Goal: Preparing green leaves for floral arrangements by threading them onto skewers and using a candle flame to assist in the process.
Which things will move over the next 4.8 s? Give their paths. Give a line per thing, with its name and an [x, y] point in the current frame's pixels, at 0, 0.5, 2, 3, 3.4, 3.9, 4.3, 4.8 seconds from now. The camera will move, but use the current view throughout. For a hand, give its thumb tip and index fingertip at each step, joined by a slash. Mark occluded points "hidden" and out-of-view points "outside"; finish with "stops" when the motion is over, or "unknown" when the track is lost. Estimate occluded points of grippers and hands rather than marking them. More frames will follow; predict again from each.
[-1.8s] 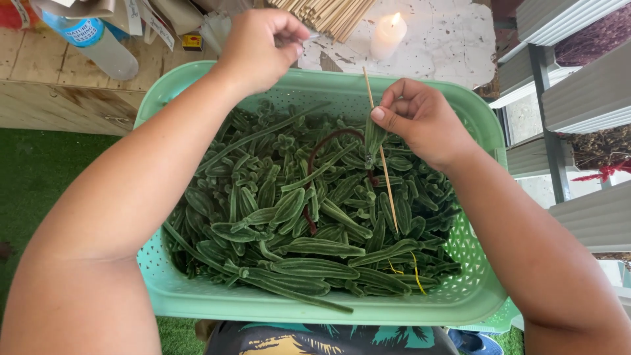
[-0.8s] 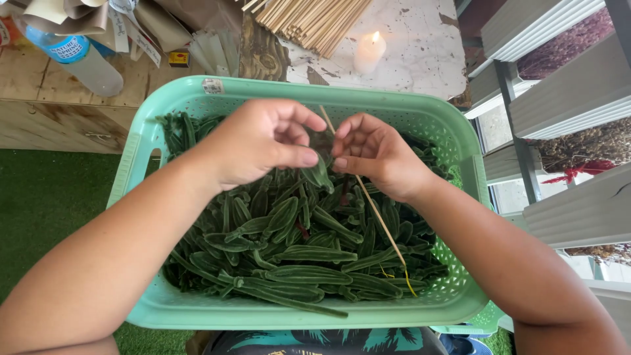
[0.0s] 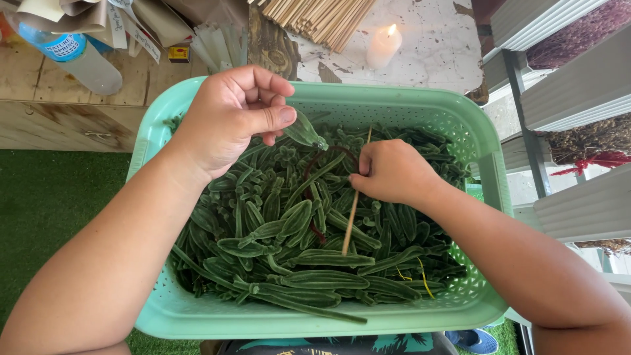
green fuzzy leaf: [303, 131] [298, 125] [275, 97] [271, 97] [272, 97] [274, 101] stops
wooden skewer: [356, 195] [400, 151] [353, 151] [356, 147] stops
left hand: [295, 116]/[289, 98] [289, 112]/[283, 93] [263, 81]/[243, 47] [262, 78]/[241, 43] [261, 78]/[241, 42] [262, 82]/[246, 50] stops
right hand: [356, 179]/[368, 175] [390, 157]/[379, 123] [354, 156]/[350, 153] [356, 154]/[352, 150] stops

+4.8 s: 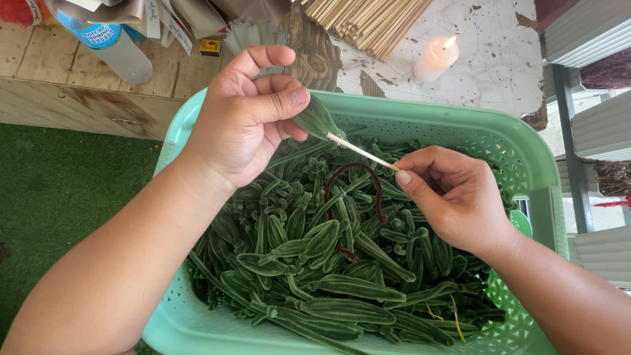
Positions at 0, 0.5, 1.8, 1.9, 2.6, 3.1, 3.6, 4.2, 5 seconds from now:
green fuzzy leaf: [315, 117] [315, 118] [317, 118] [317, 118] [318, 120] [316, 123] [314, 121] [309, 129] [319, 151]
left hand: [304, 95]/[290, 59] [303, 96]/[290, 59] [304, 96]/[291, 62] [304, 96]/[291, 62] [305, 99]/[295, 65] [305, 102]/[296, 68] [305, 98]/[295, 67] [318, 146]/[332, 130] [324, 152]/[333, 150]

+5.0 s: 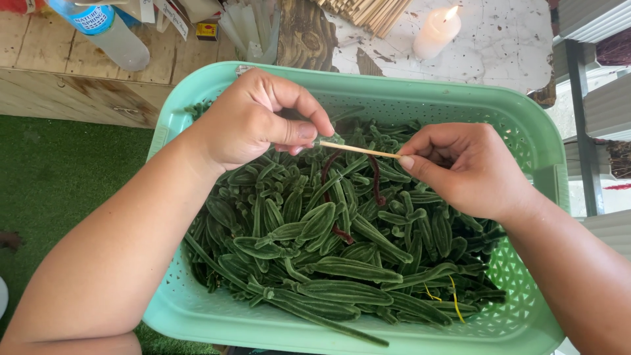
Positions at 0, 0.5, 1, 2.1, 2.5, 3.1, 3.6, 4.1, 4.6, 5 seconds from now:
green fuzzy leaf: [314, 132] [305, 109] [302, 97] [305, 118] [300, 123] [307, 132] [334, 164] [337, 174] [339, 187] [344, 190]
wooden skewer: [399, 157] [399, 146] [395, 146] [388, 160] [387, 164] [387, 167] [401, 184] [412, 189] [476, 185] [478, 182]
left hand: [318, 134]/[328, 131] [308, 118]/[319, 101] [305, 104]/[311, 90] [312, 123]/[319, 121] [311, 131]/[321, 129] [310, 135]/[307, 142] [334, 166]/[327, 182] [341, 180]/[333, 191] [338, 191]/[327, 197] [343, 194]/[332, 200]
right hand: [401, 161]/[402, 167] [402, 148]/[401, 154] [397, 149]/[394, 155] [390, 162]/[380, 170] [390, 166]/[378, 170] [388, 169]/[378, 175] [366, 180]/[368, 194] [368, 183]/[374, 194] [360, 190]/[380, 203] [362, 191]/[386, 205]

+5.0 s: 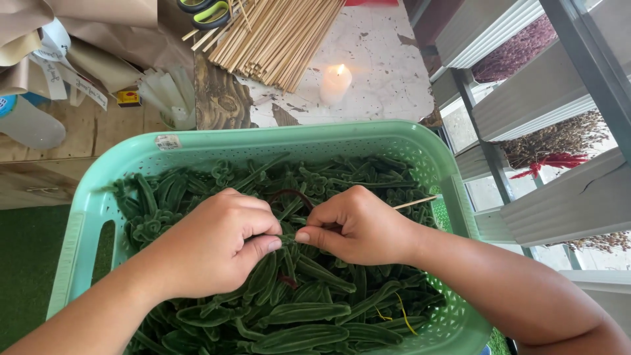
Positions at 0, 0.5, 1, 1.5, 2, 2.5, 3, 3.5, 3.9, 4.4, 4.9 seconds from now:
green fuzzy leaf: [282, 238] [283, 227] [285, 226] [286, 228] [286, 211] [293, 216] [293, 216] [289, 216] [288, 213] [289, 203] [292, 177]
wooden skewer: [394, 208] [400, 206] [402, 207] [402, 204] [408, 198] [406, 200] [406, 199] [407, 197] [406, 198] [417, 195] [393, 192]
left hand: [282, 242]/[274, 249] [283, 229]/[277, 234] [284, 227]/[279, 234] [283, 231]/[277, 239] [285, 218]/[279, 198] [286, 218]/[292, 210] [287, 218]/[292, 217] [287, 221]/[283, 210] [280, 212]/[269, 220] [287, 204]/[286, 191] [267, 170]/[261, 153]
right hand: [298, 236]/[323, 244] [302, 225]/[329, 237] [304, 224]/[328, 237] [305, 227]/[329, 238] [310, 209]/[339, 222] [314, 208]/[328, 220] [314, 208]/[327, 220] [315, 204]/[326, 217] [315, 204]/[328, 219] [323, 195]/[333, 212] [330, 179]/[339, 201]

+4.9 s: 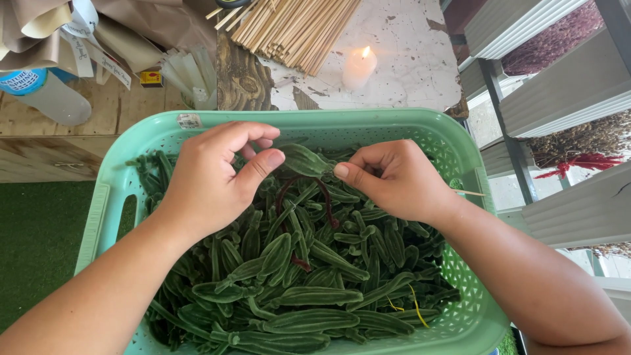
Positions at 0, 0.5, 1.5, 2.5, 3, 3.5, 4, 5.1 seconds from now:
green fuzzy leaf: [306, 161] [304, 167] [305, 176] [291, 161] [345, 35] hidden hidden hidden
wooden skewer: [409, 180] [412, 187] [416, 193] [370, 176] [387, 108] [458, 96] [453, 102] [439, 103]
left hand: [281, 151]/[276, 133] [295, 181]/[304, 142] [298, 174]/[303, 151] [269, 153]/[280, 132] [249, 182]/[245, 174] [262, 160]/[252, 170] [296, 135]/[288, 128] [346, 52]/[353, 46]
right hand: [345, 164]/[352, 187] [339, 174]/[355, 193] [342, 170]/[349, 191] [357, 181]/[349, 177] [390, 117]/[378, 106] [452, 85]/[451, 61] [451, 85]/[458, 56] [436, 85]/[440, 60]

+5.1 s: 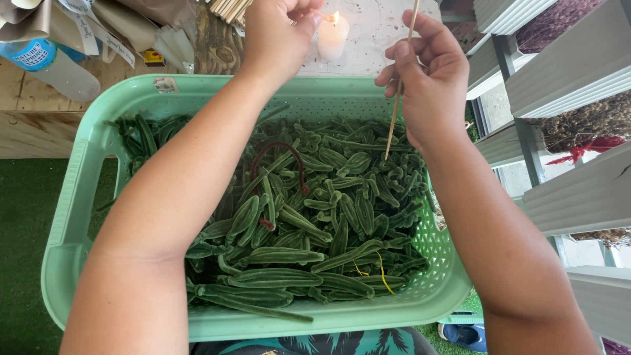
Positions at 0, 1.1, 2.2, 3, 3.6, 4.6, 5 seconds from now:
wooden skewer: [404, 64] [399, 63] [399, 63] [412, 54] [352, 74] stops
short clear glue stick: [323, 17] [326, 16] [326, 15] [325, 11] [322, 15] [314, 32] [318, 35]
left hand: [317, 16]/[323, 9] [318, 20]/[321, 14] [319, 19]/[321, 13] [317, 15]/[320, 2] [312, 18]/[315, 4] [304, 28]/[309, 26] [308, 35]/[313, 40]
right hand: [400, 45]/[403, 18] [394, 46]/[396, 21] [394, 44]/[397, 20] [406, 47]/[397, 26] [352, 76]/[340, 66] [347, 77]/[341, 79] [348, 75]/[345, 80]

